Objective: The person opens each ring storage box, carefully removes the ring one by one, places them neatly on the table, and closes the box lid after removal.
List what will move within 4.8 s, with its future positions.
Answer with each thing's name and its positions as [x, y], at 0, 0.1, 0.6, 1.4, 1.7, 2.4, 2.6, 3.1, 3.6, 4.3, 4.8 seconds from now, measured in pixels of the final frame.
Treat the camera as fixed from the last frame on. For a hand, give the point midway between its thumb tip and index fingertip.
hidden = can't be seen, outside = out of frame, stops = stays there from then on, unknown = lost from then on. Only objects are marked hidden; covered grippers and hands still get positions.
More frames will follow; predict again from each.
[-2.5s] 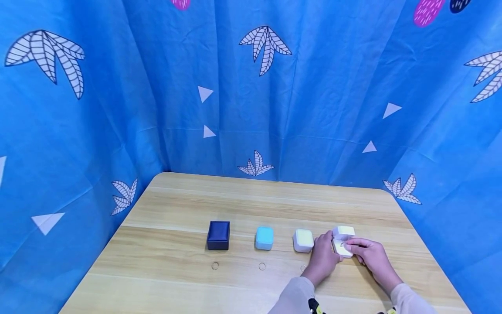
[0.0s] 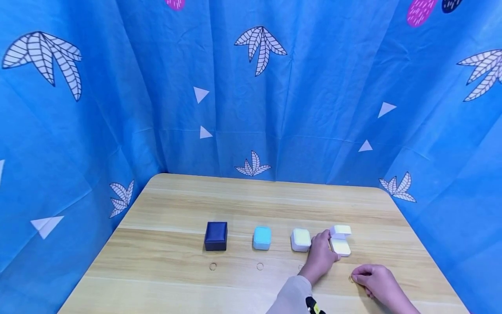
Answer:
right hand: [351, 279] [351, 278] [349, 277] [348, 255] [352, 244] [349, 231] [348, 230] [344, 229] [343, 230] stops

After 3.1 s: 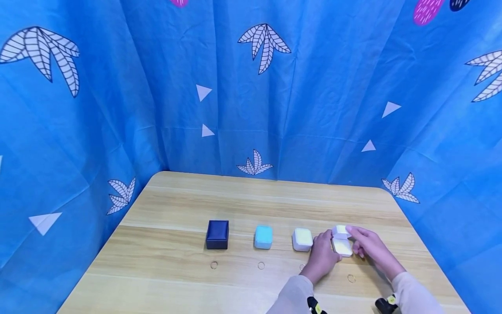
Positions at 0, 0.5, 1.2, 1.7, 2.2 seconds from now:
right hand: [346, 229] [345, 230] [346, 232] [346, 233] [346, 239]

